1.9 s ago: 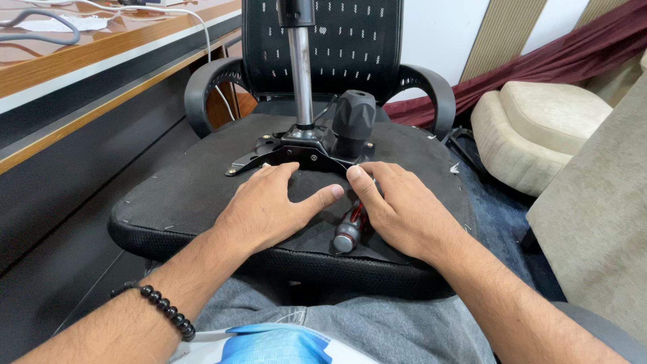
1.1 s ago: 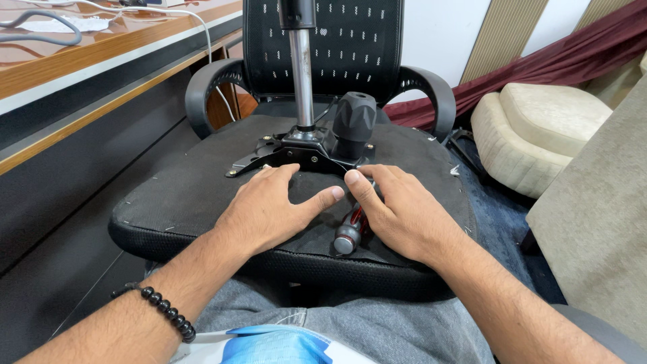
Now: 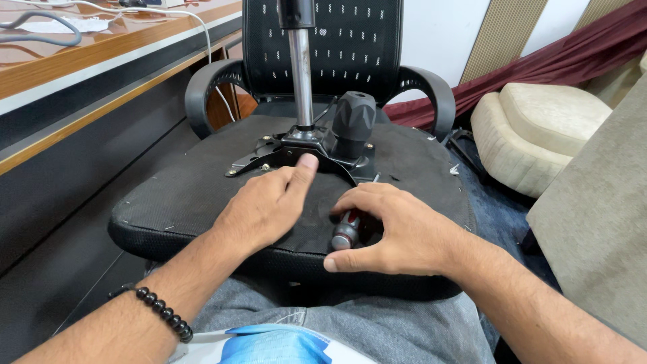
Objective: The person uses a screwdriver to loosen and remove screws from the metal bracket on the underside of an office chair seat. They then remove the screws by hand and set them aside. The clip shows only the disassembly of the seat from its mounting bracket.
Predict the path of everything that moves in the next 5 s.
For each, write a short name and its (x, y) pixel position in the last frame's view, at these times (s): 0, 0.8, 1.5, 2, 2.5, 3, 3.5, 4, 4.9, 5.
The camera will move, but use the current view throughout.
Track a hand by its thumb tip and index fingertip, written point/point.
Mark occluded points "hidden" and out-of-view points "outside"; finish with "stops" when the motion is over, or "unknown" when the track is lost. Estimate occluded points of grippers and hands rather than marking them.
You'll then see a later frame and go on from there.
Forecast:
red and black screwdriver: (350, 222) (374, 203) (355, 193) (362, 188) (341, 180) (292, 184) (300, 181) (304, 181) (303, 189) (300, 191)
black chair seat with metal bracket and gas lift: (298, 187) (296, 197) (290, 198) (289, 192) (293, 185) stops
small metal screw: (266, 168) (266, 168) (266, 168) (266, 168) (266, 168) (257, 173) (256, 171) (249, 166) stops
left hand: (310, 167)/(300, 190) (260, 171)/(256, 157) (277, 186)/(257, 168) (280, 189)/(256, 170) (248, 176)/(252, 165) (261, 176)/(253, 164) (259, 179)/(254, 175) (247, 175)/(255, 172) (253, 180)/(253, 172) (253, 180)/(253, 173)
right hand: (331, 269)/(338, 214) (353, 211)/(364, 188) (354, 201)/(359, 187) (361, 195)/(360, 179) (314, 178)/(319, 151) (276, 197)/(278, 173) (285, 189)/(289, 174) (284, 182)/(290, 173) (290, 186)/(311, 187) (283, 187)/(306, 185)

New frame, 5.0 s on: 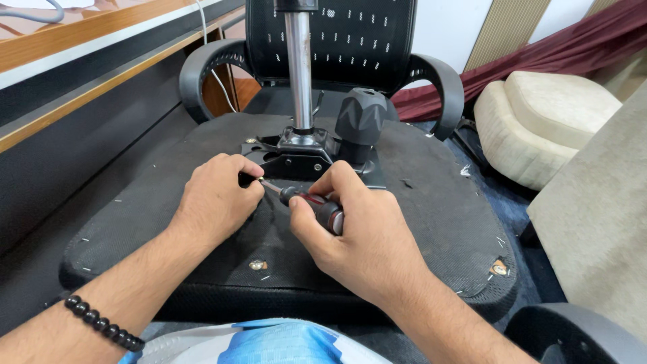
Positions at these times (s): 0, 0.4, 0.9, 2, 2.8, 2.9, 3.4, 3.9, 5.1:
red and black screwdriver: (311, 205) (303, 212) (316, 200) (303, 212) (314, 203) (315, 203) (300, 210) (296, 220) (308, 202)
left hand: (256, 183)/(256, 175) (257, 182)/(257, 175) (258, 182)/(256, 175) (259, 183)/(256, 175) (258, 186)/(257, 175) (259, 187)/(258, 176) (259, 185)/(256, 176) (256, 184)/(260, 175) (272, 190)/(270, 172)
right hand: (293, 202)/(317, 199) (285, 217)/(306, 208) (292, 188)/(318, 187) (289, 219)/(327, 220) (301, 192)/(341, 230) (304, 192)/(339, 226) (284, 224)/(316, 209) (259, 246)/(275, 205) (298, 202)/(337, 217)

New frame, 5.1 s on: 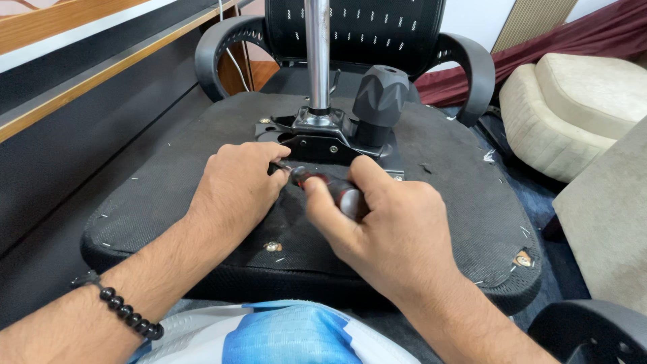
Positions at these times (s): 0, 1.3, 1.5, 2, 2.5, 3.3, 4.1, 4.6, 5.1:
red and black screwdriver: (326, 188) (304, 199) (315, 191) (309, 192) (327, 192) (314, 187) (327, 189) (318, 202) (320, 154)
left hand: (286, 175)/(284, 155) (292, 179)/(298, 174) (301, 181)/(298, 175) (297, 181)/(296, 180) (301, 182)/(292, 173) (297, 180)/(291, 170) (297, 180)/(291, 173) (293, 177)/(290, 174) (284, 172)/(275, 179)
right hand: (315, 188)/(355, 204) (294, 234)/(301, 186) (295, 203)/(336, 191) (289, 217)/(300, 172) (307, 192)/(324, 173) (299, 209)/(314, 166) (311, 184)/(342, 219) (302, 217)/(340, 219) (283, 142)/(313, 161)

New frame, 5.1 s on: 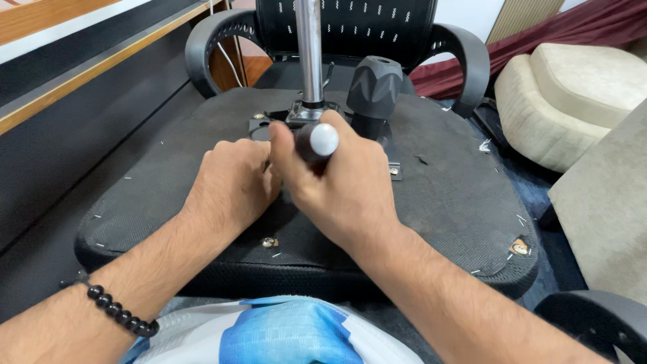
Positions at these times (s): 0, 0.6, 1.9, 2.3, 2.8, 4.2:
red and black screwdriver: (311, 147) (296, 164) (309, 160) (319, 155) (299, 154) (310, 139)
left hand: (277, 167)/(269, 173) (280, 172)/(282, 163) (278, 165)/(276, 173) (275, 168)/(268, 175) (280, 161)/(273, 171) (276, 167)/(265, 171)
right hand: (274, 135)/(305, 154) (287, 178)/(287, 148) (279, 162)/(315, 135) (282, 145)/(326, 149) (267, 163)/(291, 137) (279, 153)/(307, 110)

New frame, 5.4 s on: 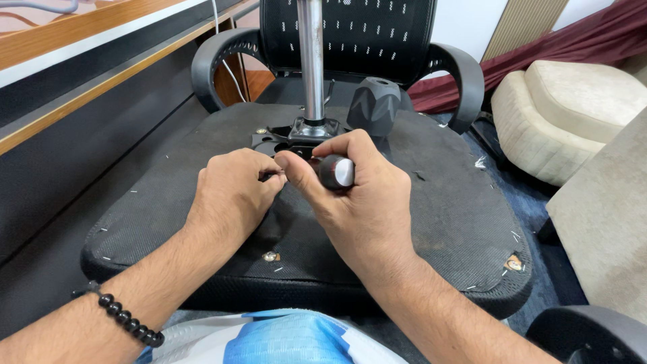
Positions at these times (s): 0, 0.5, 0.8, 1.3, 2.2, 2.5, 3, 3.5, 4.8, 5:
red and black screwdriver: (327, 171) (317, 173) (314, 173) (309, 173) (318, 169) (295, 172) (297, 192) (307, 149) (308, 156) (316, 156)
left hand: (284, 175)/(276, 180) (279, 180)/(275, 177) (278, 181)/(278, 180) (272, 180)/(265, 189) (283, 180)/(272, 177) (274, 182)/(270, 182) (281, 185)/(279, 181) (279, 181)/(273, 185) (281, 181)/(276, 181) (286, 177)/(270, 155)
right hand: (283, 160)/(319, 160) (286, 166)/(327, 146) (284, 176)/(323, 143) (276, 170)/(308, 159) (287, 165)/(333, 152) (270, 184)/(288, 157) (248, 191)/(289, 181) (285, 173)/(318, 167) (287, 164)/(321, 151) (302, 165)/(324, 142)

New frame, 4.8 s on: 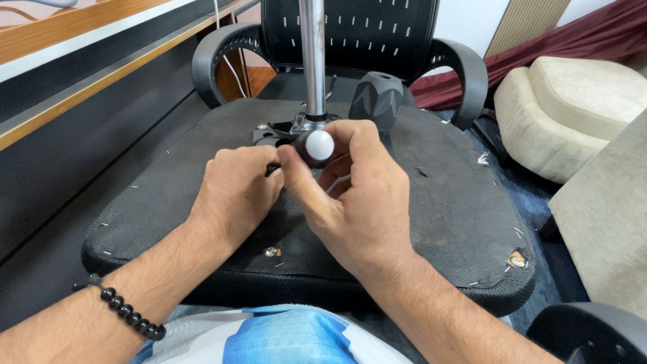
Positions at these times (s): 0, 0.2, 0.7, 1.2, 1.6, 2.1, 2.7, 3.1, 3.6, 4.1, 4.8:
red and black screwdriver: (308, 148) (317, 147) (321, 151) (332, 155) (331, 179) (334, 190) (329, 187) (338, 187) (335, 190) (346, 182) (328, 194)
left hand: (282, 174)/(276, 174) (287, 170)/(271, 148) (287, 171)/(283, 169) (289, 172)/(285, 165) (289, 176)/(282, 165) (271, 171)/(280, 160) (277, 172)/(277, 164) (279, 171)/(276, 162) (279, 170)/(273, 163) (276, 170)/(271, 164) (270, 169)/(262, 173)
right hand: (287, 155)/(322, 142) (302, 156)/(325, 133) (307, 152)/(322, 132) (308, 140)/(343, 158) (344, 162)/(364, 215) (328, 191)/(360, 209) (341, 186)/(356, 193) (334, 187)/(359, 167) (335, 197)/(355, 153) (366, 166)/(370, 171) (336, 180)/(352, 218)

